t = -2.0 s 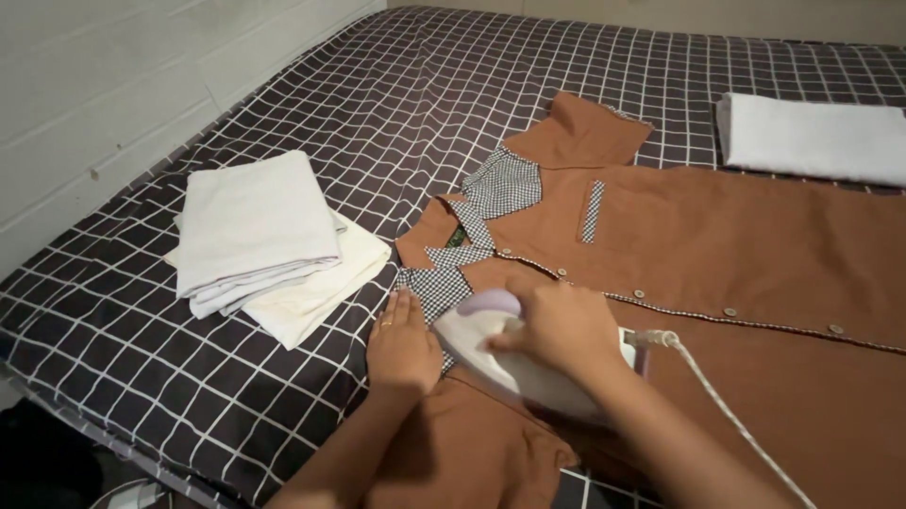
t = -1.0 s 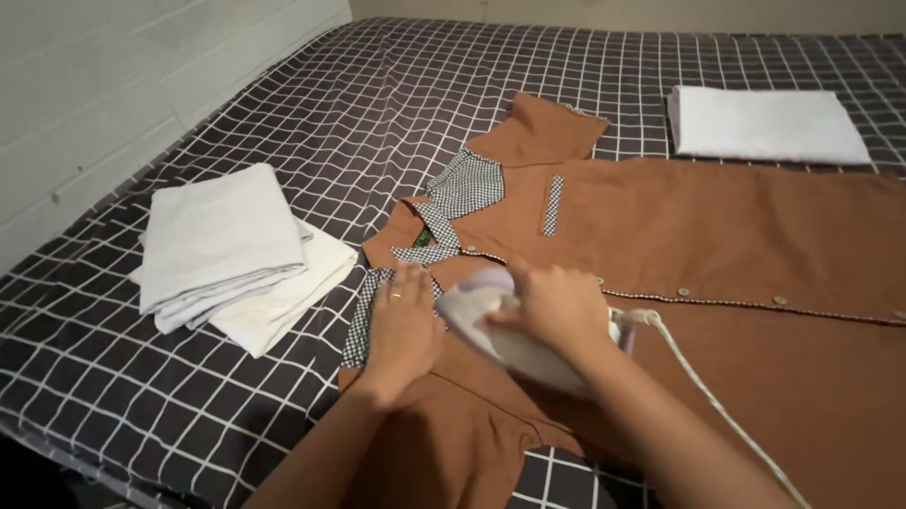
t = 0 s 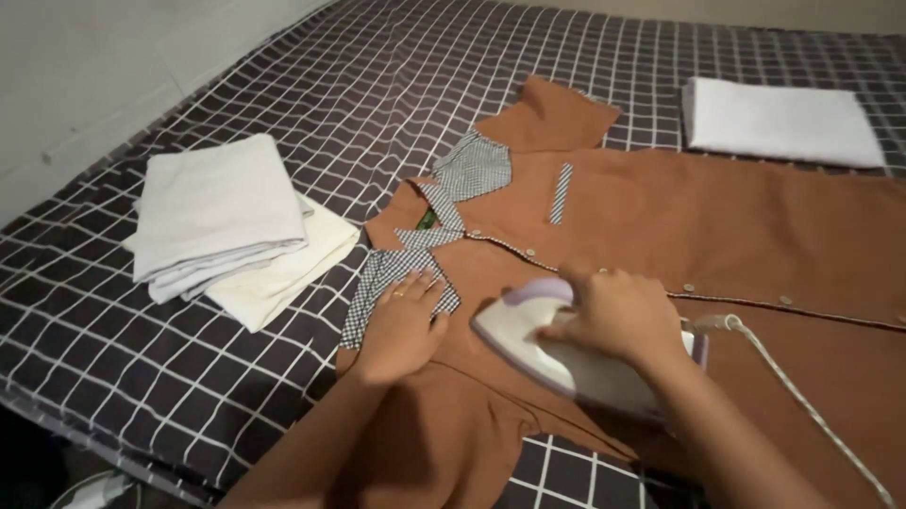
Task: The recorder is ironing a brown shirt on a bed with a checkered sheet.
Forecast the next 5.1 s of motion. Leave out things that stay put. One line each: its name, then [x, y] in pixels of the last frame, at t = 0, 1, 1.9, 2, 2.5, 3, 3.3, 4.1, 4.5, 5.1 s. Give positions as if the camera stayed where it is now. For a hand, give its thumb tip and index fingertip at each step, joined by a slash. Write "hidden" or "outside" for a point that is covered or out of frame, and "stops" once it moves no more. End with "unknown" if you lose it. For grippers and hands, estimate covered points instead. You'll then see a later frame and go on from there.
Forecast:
white and purple iron: [592, 348] [614, 393] [593, 376] [602, 399] [565, 313] [561, 309] [667, 348] [770, 408] [705, 387] outside
left hand: [442, 314]/[439, 281] [440, 316]/[436, 282] [431, 316]/[427, 283] [431, 317]/[427, 285] [434, 315]/[429, 284] [434, 314]/[430, 283] [445, 313]/[437, 280] [536, 338]/[525, 293] stops
right hand: [537, 345]/[562, 297] [559, 386]/[589, 342] [547, 359]/[573, 318] [557, 383]/[585, 336] [514, 294]/[548, 267] [514, 289]/[543, 260] [616, 325]/[642, 295] [728, 400]/[728, 349] [698, 339]/[699, 329] outside

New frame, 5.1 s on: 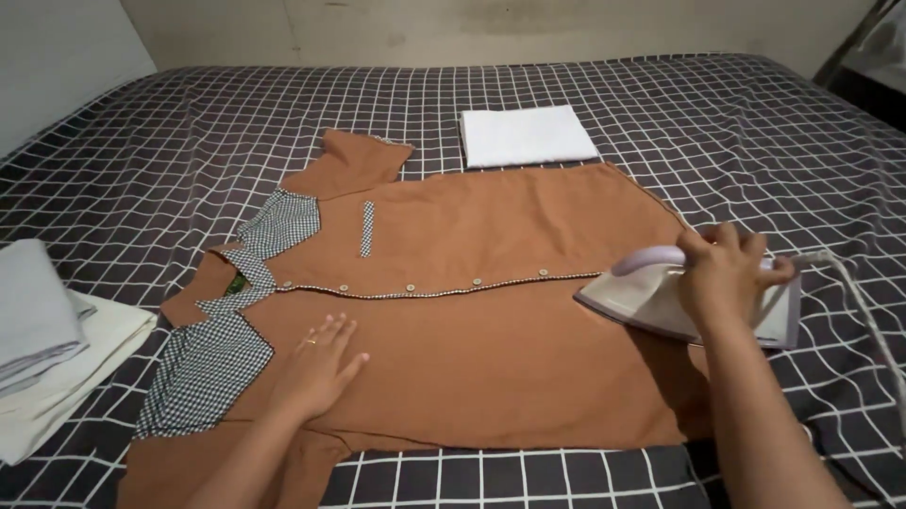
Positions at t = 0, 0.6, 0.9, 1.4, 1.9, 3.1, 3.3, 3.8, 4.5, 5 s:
white and purple iron: [689, 297] [576, 312] [671, 295] [606, 309] [653, 300] [717, 291] [717, 292] [598, 312] [615, 326] [653, 314]
right hand: [692, 264]/[677, 255] [575, 285]/[560, 271] [683, 260]/[665, 252] [590, 289]/[584, 263] [656, 267]/[641, 259] [640, 289]/[676, 242] [642, 294]/[674, 247] [537, 330]/[552, 277] [565, 328]/[588, 280] [595, 315]/[622, 267]

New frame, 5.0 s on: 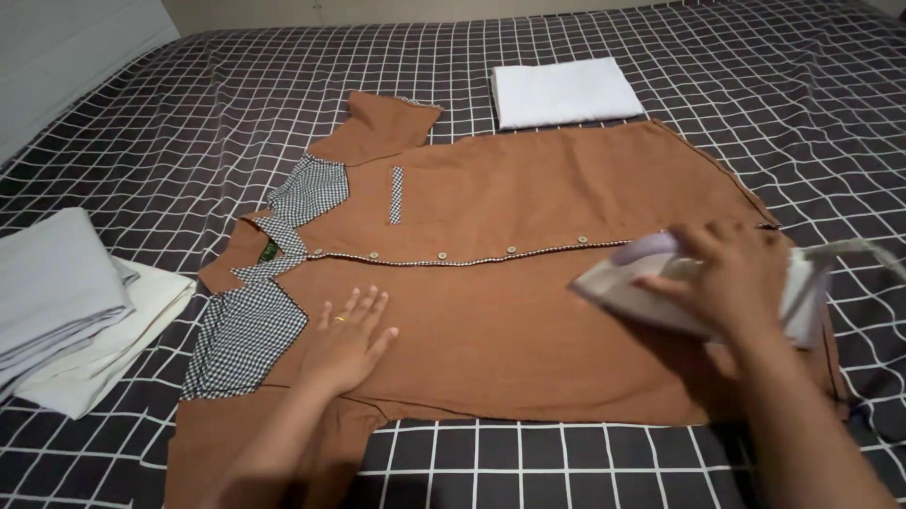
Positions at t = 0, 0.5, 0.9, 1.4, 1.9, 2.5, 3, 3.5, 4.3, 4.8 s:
white and purple iron: [701, 288] [626, 335] [646, 348] [790, 338] [597, 350] [828, 329] [640, 325] [801, 251] [763, 253] [710, 268]
right hand: [635, 289]/[667, 238] [566, 332]/[596, 286] [587, 353]/[619, 301] [719, 343]/[759, 292] [537, 359]/[559, 304] [758, 321]/[800, 270] [588, 333]/[610, 280] [744, 251]/[776, 206] [704, 256]/[742, 209] [664, 279]/[686, 222]

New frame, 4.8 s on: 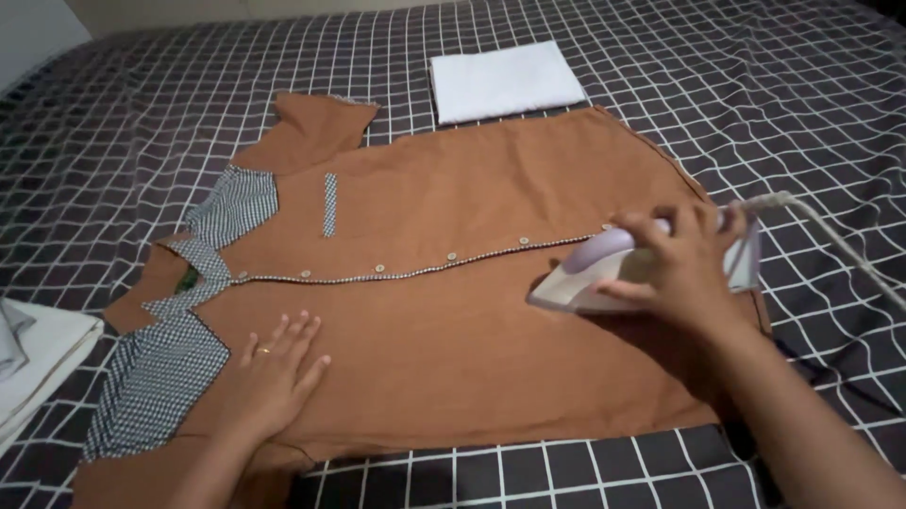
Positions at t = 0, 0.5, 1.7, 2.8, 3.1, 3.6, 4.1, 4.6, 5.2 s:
white and purple iron: [648, 269] [730, 250] [709, 253] [655, 271] [643, 271] [690, 256] [687, 253] [683, 273] [750, 247]
right hand: [604, 283]/[621, 222] [670, 252]/[709, 205] [650, 258]/[683, 206] [611, 282]/[625, 223] [602, 283]/[614, 226] [638, 270]/[663, 216] [640, 275]/[661, 215] [632, 283]/[657, 221] [701, 250]/[748, 207]

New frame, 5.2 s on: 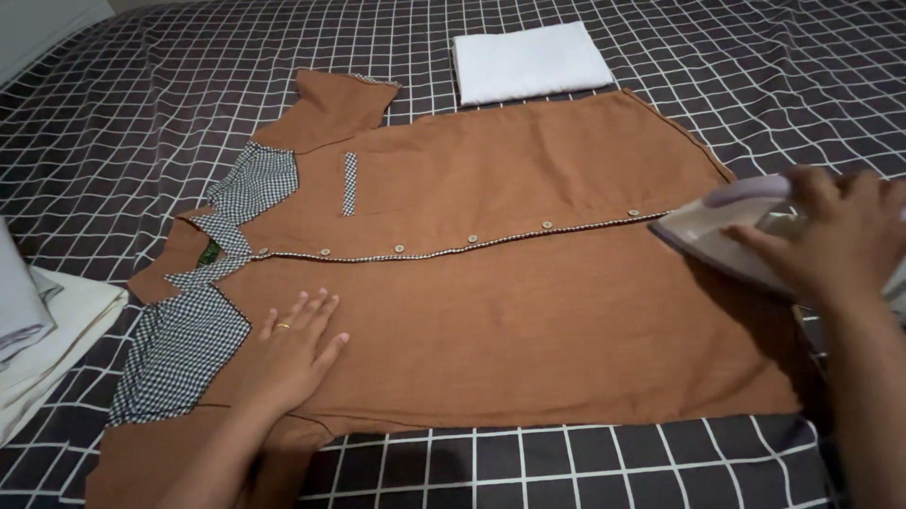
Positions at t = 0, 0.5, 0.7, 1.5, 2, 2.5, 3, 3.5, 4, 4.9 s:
white and purple iron: [786, 238] [659, 282] [675, 268] [561, 310] [680, 313] [653, 325] [656, 324] [698, 320] [579, 334] [536, 327]
right hand: [733, 240]/[787, 196] [620, 299]/[635, 234] [640, 289]/[648, 224] [505, 326]/[526, 266] [631, 320]/[657, 260] [600, 331]/[625, 268] [613, 332]/[632, 271] [648, 327]/[675, 267] [527, 340]/[553, 282] [476, 346]/[498, 282]

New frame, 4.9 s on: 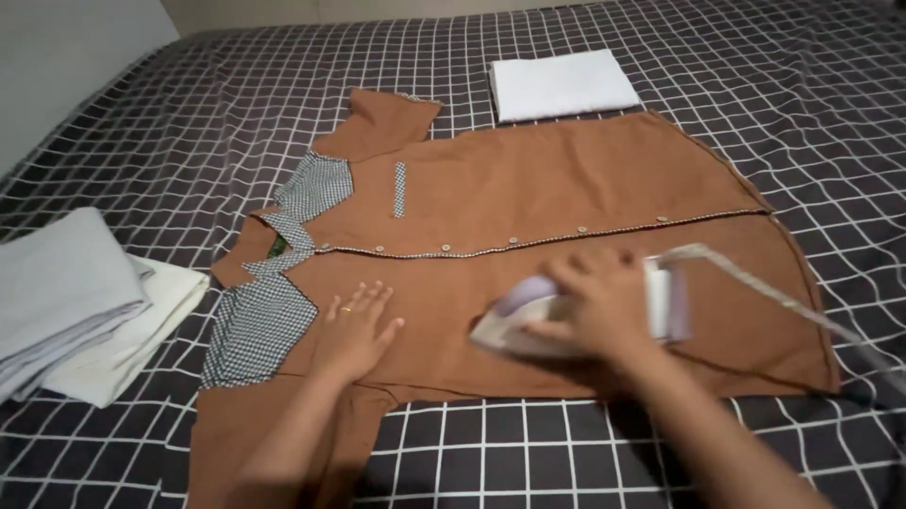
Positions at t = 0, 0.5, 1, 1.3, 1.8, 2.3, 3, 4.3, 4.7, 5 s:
white and purple iron: [583, 312] [699, 259] [626, 298] [605, 297] [685, 271] [618, 282] [595, 289] [652, 281] [717, 267] [586, 319]
right hand: [528, 327]/[550, 271] [639, 260]/[672, 209] [574, 311]/[596, 257] [551, 304]/[575, 252] [630, 276]/[657, 228] [567, 292]/[595, 236] [546, 295]/[568, 243] [602, 284]/[630, 231] [662, 266]/[706, 222] [533, 336]/[565, 282]

